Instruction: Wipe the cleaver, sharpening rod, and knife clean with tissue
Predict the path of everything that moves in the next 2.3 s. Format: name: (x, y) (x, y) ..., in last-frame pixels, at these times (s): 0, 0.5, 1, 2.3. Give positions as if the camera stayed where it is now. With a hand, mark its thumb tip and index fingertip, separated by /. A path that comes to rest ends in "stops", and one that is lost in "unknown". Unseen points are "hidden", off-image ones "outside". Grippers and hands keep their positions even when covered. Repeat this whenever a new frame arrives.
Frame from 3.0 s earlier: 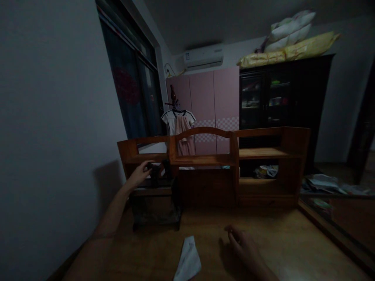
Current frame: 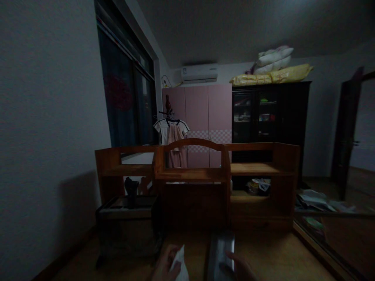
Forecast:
steel cleaver with black handle: (223, 259) (222, 268) (222, 270) (228, 274)
white tissue: (180, 265) (189, 256) (192, 262) (223, 234)
left hand: (185, 260)/(182, 251) (192, 251)/(192, 242) (184, 240)/(196, 240) (229, 241)/(227, 225)
right hand: (227, 251)/(225, 256) (225, 250)/(220, 255) (224, 250)/(219, 255) (237, 243)/(226, 237)

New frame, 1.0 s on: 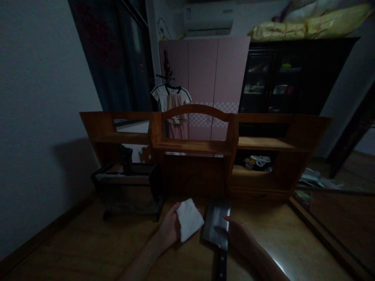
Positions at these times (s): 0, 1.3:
white tissue: (189, 219) (221, 200)
left hand: (183, 205)/(194, 205) (226, 208)/(226, 194)
right hand: (222, 216)/(216, 219) (235, 211)/(225, 205)

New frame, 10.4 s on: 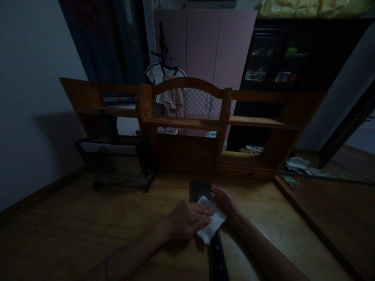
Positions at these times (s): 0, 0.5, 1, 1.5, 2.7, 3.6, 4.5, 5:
steel cleaver with black handle: (205, 209) (206, 211) (208, 216) (204, 211) (206, 219) (205, 220) (204, 220) (202, 226)
white tissue: (210, 219) (188, 232) (210, 206) (191, 194) (201, 196) (203, 197) (203, 188) (197, 190)
left hand: (207, 221)/(214, 224) (201, 210)/(195, 219) (208, 218)/(218, 207) (186, 203)/(199, 193) (194, 207)/(213, 195) (191, 205)/(212, 190) (196, 197)/(211, 186) (190, 199)/(204, 186)
right hand: (213, 187)/(209, 189) (212, 188)/(208, 190) (215, 188)/(210, 191) (212, 188)/(206, 189) (211, 189)/(206, 191) (212, 190)/(204, 191) (209, 192)/(201, 190) (206, 197)/(202, 199)

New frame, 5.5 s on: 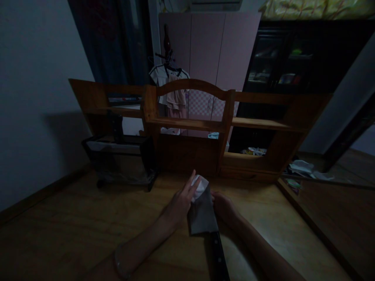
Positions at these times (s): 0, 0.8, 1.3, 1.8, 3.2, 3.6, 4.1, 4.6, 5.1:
white tissue: (199, 187) (193, 189) (203, 192) (201, 191) (196, 191) (198, 186) (203, 195) (193, 190) (202, 193)
left hand: (185, 199)/(201, 181) (186, 198)/(200, 184) (193, 203)/(212, 188) (193, 201)/(209, 188) (188, 200)/(201, 186) (188, 197)/(203, 182) (197, 203)/(211, 193) (186, 199)/(201, 186) (189, 204)/(208, 187)

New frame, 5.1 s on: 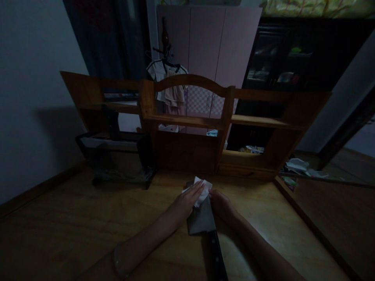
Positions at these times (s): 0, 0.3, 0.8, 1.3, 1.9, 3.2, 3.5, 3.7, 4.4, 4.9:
white tissue: (201, 190) (198, 189) (192, 187) (199, 189) (195, 188) stops
left hand: (188, 202)/(207, 185) (187, 201)/(204, 185) (182, 200)/(197, 182) (186, 200)/(204, 184) (184, 198)/(200, 183) stops

